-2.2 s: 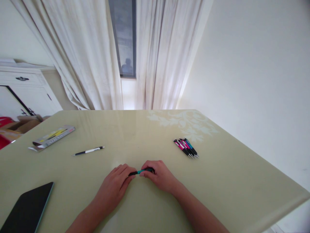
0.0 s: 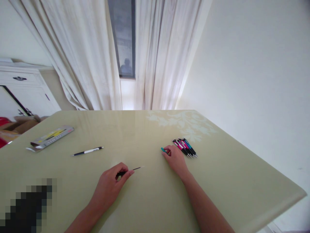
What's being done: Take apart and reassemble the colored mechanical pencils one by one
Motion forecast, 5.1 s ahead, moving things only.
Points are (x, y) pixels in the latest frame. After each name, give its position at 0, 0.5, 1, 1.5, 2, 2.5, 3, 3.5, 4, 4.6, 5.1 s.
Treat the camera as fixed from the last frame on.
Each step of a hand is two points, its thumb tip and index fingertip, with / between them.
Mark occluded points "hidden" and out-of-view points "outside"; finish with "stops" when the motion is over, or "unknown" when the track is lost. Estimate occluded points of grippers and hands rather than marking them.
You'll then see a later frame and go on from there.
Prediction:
black pencil grip section: (122, 173) (124, 173) (122, 171) (121, 171) (121, 172) (118, 170) (117, 168) (118, 169) (124, 174) (125, 174) (120, 169)
thin black refill tube: (136, 169) (137, 169) (139, 167) (139, 168) (139, 169) (139, 165) (139, 167) (143, 159) stops
small metal spring: hidden hidden hidden hidden hidden hidden (129, 166) (130, 165) (136, 172) (133, 174) (131, 176)
left hand: (133, 170)/(128, 175) (134, 172)/(132, 173) (131, 169)/(132, 171) (130, 168)/(131, 170) (131, 169)/(131, 172) (128, 166)/(128, 158) (127, 164)/(127, 166) (129, 166)/(130, 167) (135, 171)/(135, 175) (133, 171)/(134, 175) (126, 165)/(127, 163)
right hand: (164, 152)/(164, 150) (144, 167)/(144, 170) (148, 166)/(148, 168) (148, 167)/(148, 169) (147, 168)/(146, 171) (148, 168)/(146, 170) (148, 168)/(146, 171) (159, 155)/(158, 155) (147, 163)/(146, 164) (143, 169)/(143, 171) (133, 177)/(133, 173)

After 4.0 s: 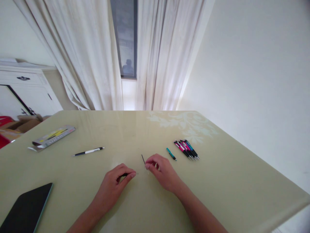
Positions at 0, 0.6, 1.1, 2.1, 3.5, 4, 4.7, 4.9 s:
black pencil grip section: (124, 175) (125, 174) (121, 169) (126, 171) (159, 157) stops
thin black refill tube: (144, 161) (144, 161) (144, 161) (144, 161) (144, 161) (145, 161) (127, 168) (129, 166)
small metal spring: (137, 173) (134, 175) (132, 177) (148, 160) stops
left hand: (135, 173)/(136, 176) (134, 172)/(135, 176) (126, 166)/(128, 164) (132, 171)/(134, 168) (113, 161)/(113, 150) (140, 177)/(152, 172) (140, 174)/(141, 179) (138, 170)/(138, 175)
right hand: (147, 164)/(147, 165) (144, 170)/(144, 172) (133, 178)/(133, 174) (149, 160)/(150, 162) (163, 149)/(163, 151) (149, 158)/(149, 159) stops

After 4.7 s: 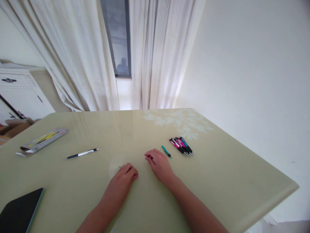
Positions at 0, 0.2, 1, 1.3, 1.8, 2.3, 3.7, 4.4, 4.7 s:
teal pencil barrel: (167, 151) (167, 151) (167, 151) (167, 151) (167, 151) (167, 151) (167, 151) (158, 153) (146, 160)
black pencil grip section: (152, 155) (152, 155) (152, 155) (152, 155) (152, 155) (152, 155) (138, 160) (134, 179) (129, 182)
thin black refill tube: (121, 168) (123, 166) (130, 160) (131, 160) (130, 160) (136, 161) (131, 162) (131, 165) (135, 168)
small metal spring: (145, 157) (144, 158) (140, 163) (140, 163) (140, 163) (143, 160) hidden hidden hidden
left hand: (136, 173)/(137, 179) (134, 169)/(134, 174) (119, 155)/(120, 155) (119, 155)/(121, 154) (119, 155)/(120, 155) (132, 161)/(133, 161) (131, 161)/(133, 159) (135, 164)/(139, 161) (137, 166)/(142, 167)
right hand: (147, 157)/(144, 157) (146, 157)/(143, 158) (140, 165)/(139, 162) (140, 165)/(139, 162) (140, 164)/(140, 161) (144, 157)/(147, 150) (141, 160)/(143, 163) (157, 154)/(156, 154) (144, 162)/(143, 161)

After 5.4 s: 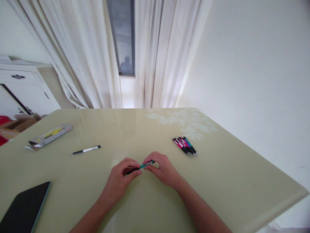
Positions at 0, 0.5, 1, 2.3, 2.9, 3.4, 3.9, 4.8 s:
teal pencil barrel: (147, 164) (146, 164) (147, 166) (152, 159) (153, 158) (153, 158) (151, 159) (158, 145)
black pencil grip section: (132, 170) (130, 169) (132, 169) (138, 163) (139, 161) (140, 162) (141, 167) (157, 161)
left hand: (141, 170)/(140, 168) (139, 169)/(140, 166) (140, 169)/(140, 168) (134, 159)/(136, 165) (134, 160)/(137, 163) (137, 163)/(139, 165) (139, 171)/(143, 166) (141, 173)/(143, 165)
right hand: (144, 166)/(143, 165) (143, 167)/(142, 166) (146, 162)/(148, 171) (151, 153)/(154, 164) (152, 152)/(153, 162) (152, 153)/(152, 160) (147, 157)/(148, 152) (155, 147)/(154, 155)

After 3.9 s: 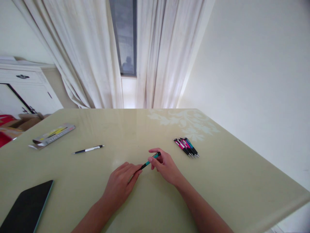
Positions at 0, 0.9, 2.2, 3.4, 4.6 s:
teal pencil barrel: (153, 159) (159, 145) (188, 142) stops
black pencil grip section: (142, 167) (158, 161) (194, 151) stops
white pencil barrel: (94, 148) (94, 148) (146, 164) stops
black pencil grip section: (80, 151) (80, 151) (136, 165) stops
right hand: (149, 158)/(149, 153) (156, 148)/(155, 156) (145, 164)/(143, 167) (146, 165)/(145, 167) (146, 164)/(145, 167)

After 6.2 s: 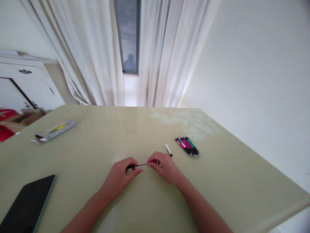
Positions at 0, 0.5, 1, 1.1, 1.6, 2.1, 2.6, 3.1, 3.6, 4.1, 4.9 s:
black pencil grip section: (131, 167) (128, 163) (131, 167) (132, 168) (134, 166) (137, 164) (144, 164) (162, 154) (161, 154) hidden hidden
thin black refill tube: (142, 165) (152, 152) (147, 155) (147, 155) (147, 155) (147, 155) (147, 155) (147, 155) (147, 155) (147, 155) (133, 160)
small metal spring: hidden hidden (143, 168) (143, 168) (153, 154) (153, 154) (152, 154) (152, 154) (152, 154) (152, 154) (148, 159)
left hand: (141, 167)/(138, 169) (135, 160)/(137, 160) (142, 167)/(141, 169) (142, 168)/(141, 169) (139, 162)/(144, 159) (142, 166)/(143, 164) (142, 173)/(147, 177) (138, 162)/(141, 164) (138, 162)/(141, 162) (143, 170)/(149, 160) (131, 153)/(131, 155)
right hand: (148, 163)/(148, 166) (157, 157)/(156, 158) (144, 164)/(144, 167) (143, 166)/(142, 169) (155, 154)/(154, 157) (141, 167)/(141, 168) (144, 163)/(144, 164) (160, 151)/(160, 153) (183, 140)/(182, 142) (153, 154)/(154, 153) (151, 160)/(152, 161)

